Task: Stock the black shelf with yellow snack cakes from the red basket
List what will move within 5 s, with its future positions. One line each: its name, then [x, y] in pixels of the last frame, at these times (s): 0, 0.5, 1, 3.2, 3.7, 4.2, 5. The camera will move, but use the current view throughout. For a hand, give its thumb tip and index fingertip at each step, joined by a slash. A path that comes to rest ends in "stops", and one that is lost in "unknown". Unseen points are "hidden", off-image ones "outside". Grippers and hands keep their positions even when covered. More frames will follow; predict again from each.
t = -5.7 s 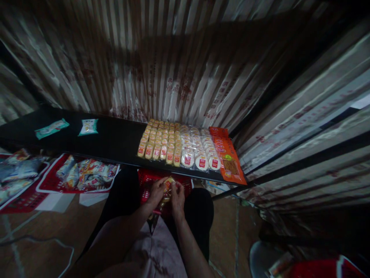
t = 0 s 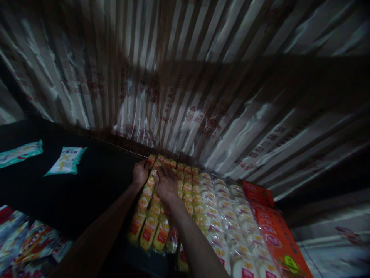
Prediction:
left hand: [147, 164]/[149, 161] [144, 165]/[147, 161] [155, 170]/[161, 166] outside outside outside outside
right hand: [155, 174]/[157, 167] [156, 174]/[158, 166] [164, 182]/[161, 174] unknown

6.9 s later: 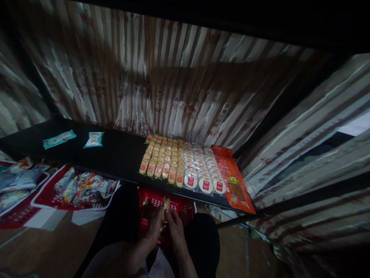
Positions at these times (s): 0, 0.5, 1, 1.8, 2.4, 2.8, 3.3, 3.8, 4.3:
yellow snack cake with red label: [166, 206] [166, 206] [161, 201] [146, 183] [139, 164] [140, 153] [143, 142] [144, 142] [146, 141]
left hand: [164, 206]/[167, 207] [162, 211]/[162, 205] [157, 209]/[159, 199] [149, 190]/[145, 180] [140, 169]/[135, 163] [141, 158]/[137, 152] [143, 147]/[141, 143] [145, 145]/[143, 142] [147, 144]/[146, 141]
right hand: [166, 210]/[164, 209] [166, 211]/[164, 209] [163, 206]/[162, 202] [151, 184]/[151, 179] [143, 167]/[142, 162] [147, 157]/[145, 152] [148, 152]/[149, 146] [148, 146]/[149, 142] [149, 147]/[150, 142]

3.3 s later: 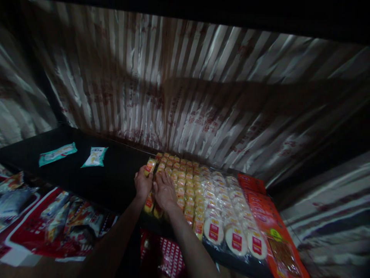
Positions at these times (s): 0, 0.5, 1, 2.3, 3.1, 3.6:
left hand: [150, 173]/[147, 166] [152, 169]/[150, 164] [155, 166]/[153, 162] [154, 165]/[154, 160] [156, 164]/[155, 161] [154, 163]/[152, 161]
right hand: [155, 183]/[157, 173] [156, 174]/[158, 166] [157, 173]/[158, 166] [157, 174]/[158, 167] [156, 174]/[157, 166] [158, 171]/[159, 166]

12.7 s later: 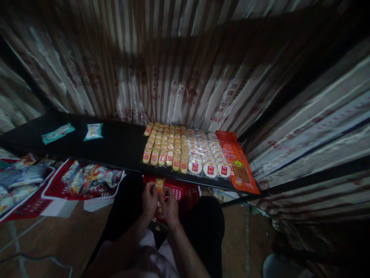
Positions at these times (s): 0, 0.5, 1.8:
yellow snack cake with red label: [159, 187] [149, 173] [137, 153]
left hand: [155, 187]/[155, 185] [146, 175]/[146, 172] unknown
right hand: [161, 193]/[162, 190] [153, 179]/[153, 174] [140, 157]/[139, 155]

